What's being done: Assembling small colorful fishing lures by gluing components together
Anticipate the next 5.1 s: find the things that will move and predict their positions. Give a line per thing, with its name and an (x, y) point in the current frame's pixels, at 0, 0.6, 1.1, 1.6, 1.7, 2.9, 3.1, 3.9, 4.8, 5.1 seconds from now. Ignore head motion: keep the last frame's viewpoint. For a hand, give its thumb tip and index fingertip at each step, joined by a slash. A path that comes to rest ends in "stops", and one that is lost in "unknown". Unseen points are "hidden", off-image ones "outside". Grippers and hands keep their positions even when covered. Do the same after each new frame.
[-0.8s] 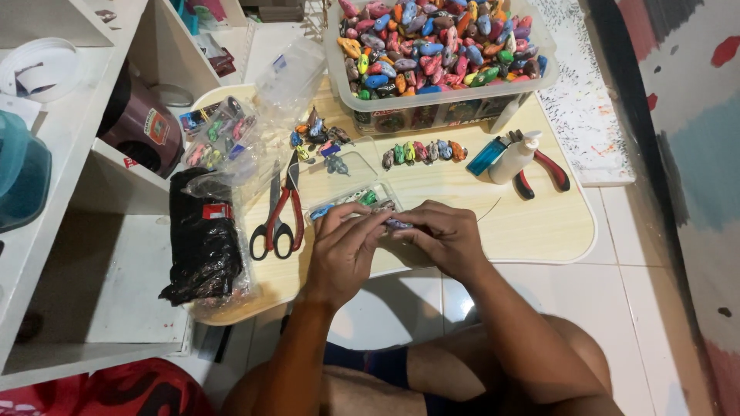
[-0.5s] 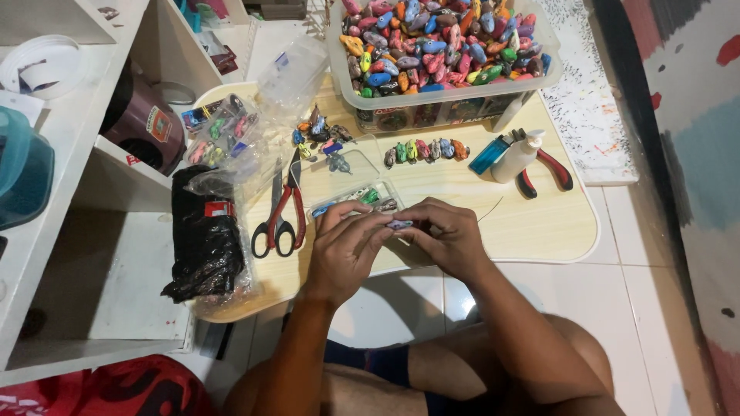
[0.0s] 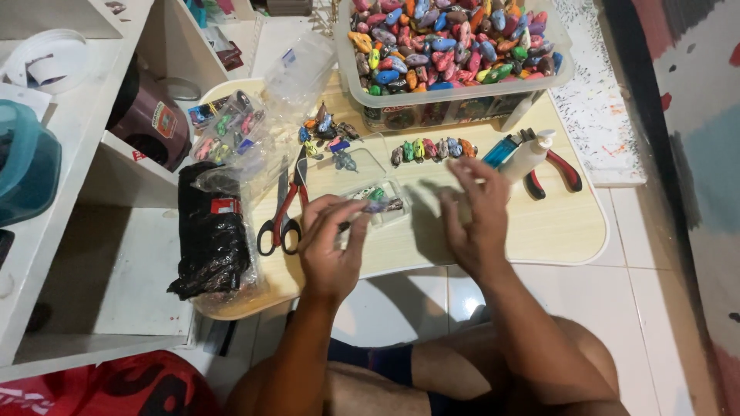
small purple-blue fishing lure: (377, 207) (400, 224) (384, 228) (384, 232) (383, 230) (406, 220) (406, 221) (408, 216) (391, 326) (391, 326)
left hand: (365, 213)/(364, 203) (393, 228)/(396, 211) (393, 229)/(395, 223) (392, 231)/(392, 229) (391, 231)/(391, 229) (397, 227)/(398, 211) (400, 229)/(397, 211) (359, 214)/(356, 201) (342, 215)/(340, 189) (340, 210)/(341, 192)
right hand: (441, 194)/(442, 169) (402, 232)/(400, 215) (402, 236)/(398, 218) (402, 241)/(406, 233) (403, 239)/(403, 236) (408, 226)/(408, 208) (411, 226)/(405, 208) (413, 223)/(409, 207) (393, 256)/(393, 232) (383, 269)/(384, 246)

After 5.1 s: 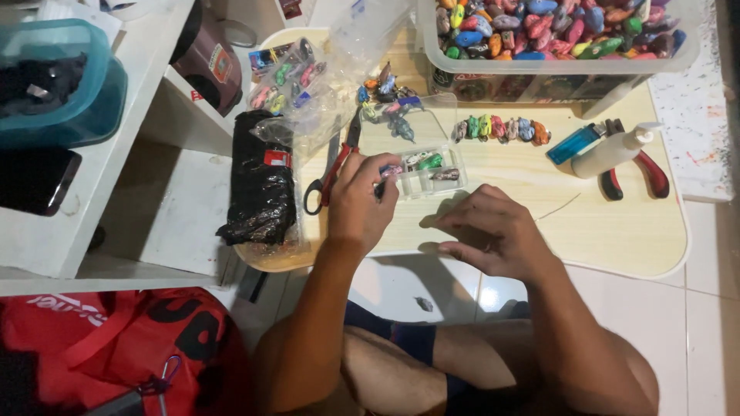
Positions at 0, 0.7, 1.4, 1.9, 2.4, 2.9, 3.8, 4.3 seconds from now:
small purple-blue fishing lure: (424, 304) (424, 304) (424, 304) (424, 304) (424, 304) (434, 300) (473, 230) hidden
left hand: (395, 179)/(399, 161) (396, 174)/(403, 162) (402, 185)/(409, 178) (414, 274)/(421, 270) (433, 288)/(435, 277) (418, 294)/(417, 273) (403, 199)/(406, 186) (402, 177)/(404, 163)
right hand: (436, 246)/(440, 223) (441, 228)/(446, 217) (445, 221)/(451, 216) (449, 254)/(451, 245) (460, 298)/(453, 286) (442, 308)/(441, 296) (461, 234)/(464, 212) (436, 194)/(436, 182)

